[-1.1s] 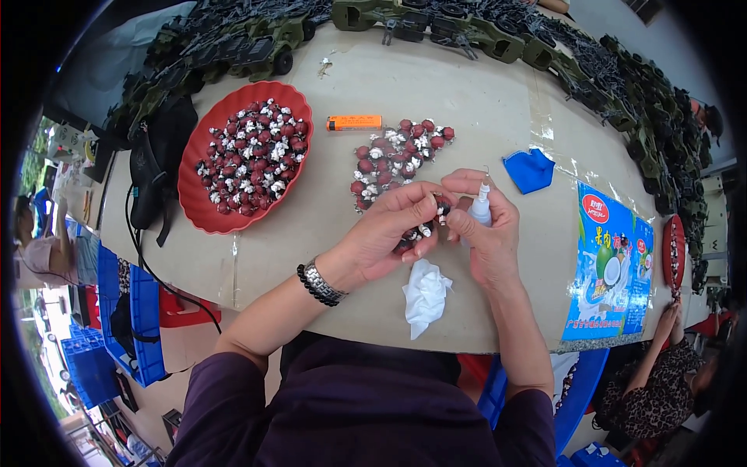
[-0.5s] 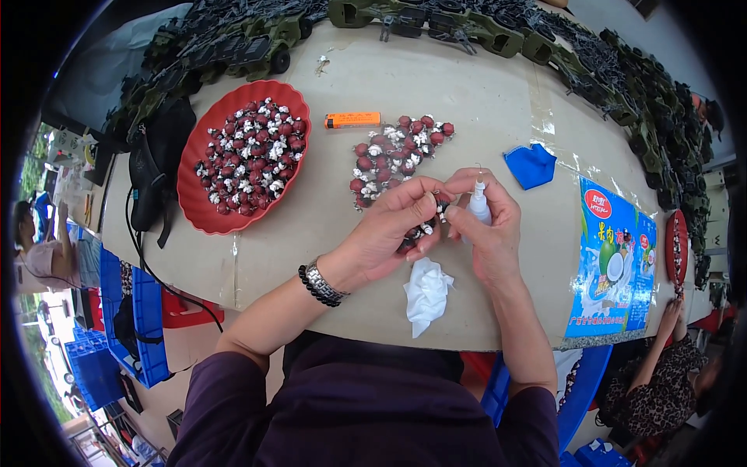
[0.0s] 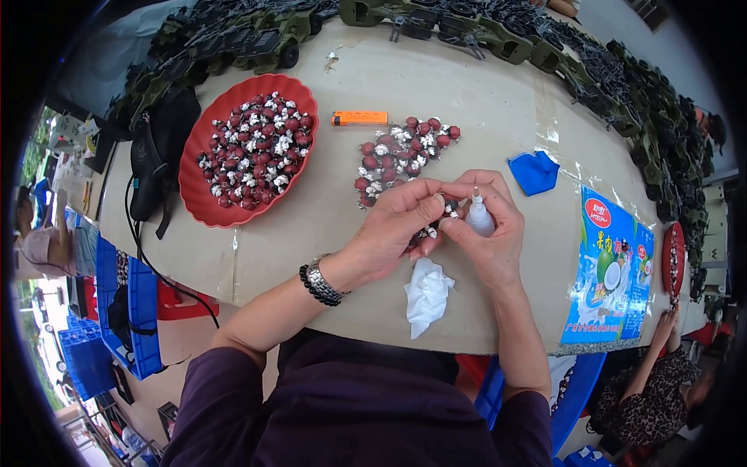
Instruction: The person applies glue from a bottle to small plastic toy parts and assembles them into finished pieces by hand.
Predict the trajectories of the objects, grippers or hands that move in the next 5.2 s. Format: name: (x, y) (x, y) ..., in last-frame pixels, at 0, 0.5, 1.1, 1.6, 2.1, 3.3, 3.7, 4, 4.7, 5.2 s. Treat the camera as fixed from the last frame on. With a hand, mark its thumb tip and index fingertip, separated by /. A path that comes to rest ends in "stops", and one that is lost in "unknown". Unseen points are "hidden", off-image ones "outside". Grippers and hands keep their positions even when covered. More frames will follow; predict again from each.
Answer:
small white glue bottle: (480, 216) (486, 216) (481, 222) (479, 217) (477, 211) (485, 232) (491, 233) (493, 237) stops
left hand: (441, 196)/(463, 195) (444, 207)/(463, 197) (440, 210)/(458, 196) (437, 208)/(457, 198) (435, 205)/(458, 197) (442, 205)/(446, 199) (445, 215)/(447, 201) (448, 219)/(447, 205) (449, 225)/(445, 213) (451, 224)/(453, 205)
right hand: (446, 223)/(450, 192) (447, 221)/(456, 189) (446, 220)/(453, 189) (444, 221)/(449, 189) (440, 218)/(445, 186) (453, 215)/(465, 206) (456, 215)/(469, 210) stops

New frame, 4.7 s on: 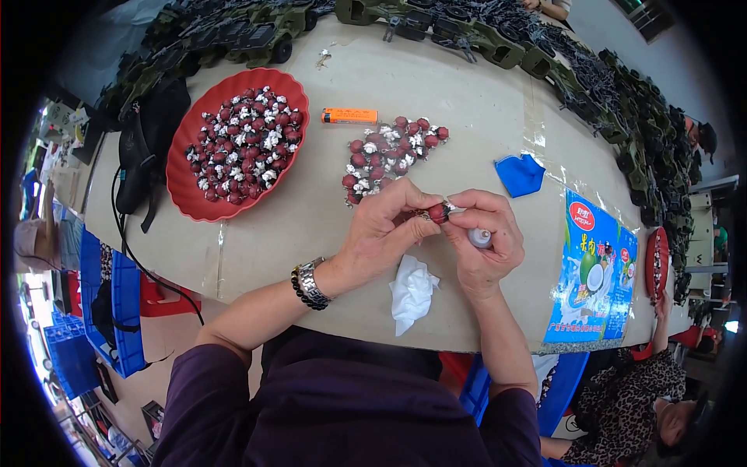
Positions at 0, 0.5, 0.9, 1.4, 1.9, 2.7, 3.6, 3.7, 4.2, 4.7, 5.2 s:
small white glue bottle: (480, 237) (480, 238) (469, 228) (477, 212) (482, 210) (424, 215) (483, 210) (482, 210) (480, 211) (478, 208) (472, 205)
small red and white toy figure: (439, 212) (439, 211) (433, 202) (437, 199) (390, 166) hidden hidden hidden hidden hidden hidden
handful of red and white toy figures: hidden hidden (403, 231) (391, 215) (377, 199) hidden hidden hidden hidden hidden hidden
small red and white toy figure: hidden hidden hidden hidden hidden (402, 204) (443, 203) (442, 203) (441, 204) (429, 201) (430, 209)
left hand: (436, 223)/(431, 211) (437, 222)/(439, 204) (419, 190)/(432, 197) (431, 203)/(443, 188) (381, 155)/(406, 163) (280, 94)/(270, 91) (439, 208)/(449, 200) (440, 208)/(450, 198) (436, 206)/(443, 202) (430, 214)/(432, 196) (427, 216)/(427, 202)
right hand: (444, 218)/(457, 213) (444, 218)/(457, 215) (434, 217)/(448, 204) (448, 209)/(450, 203) (450, 207)/(457, 202) (406, 215)/(404, 202) (444, 212)/(459, 162) (444, 211)/(459, 161) (444, 211)/(456, 164) (448, 204)/(457, 179) (442, 209)/(442, 196)

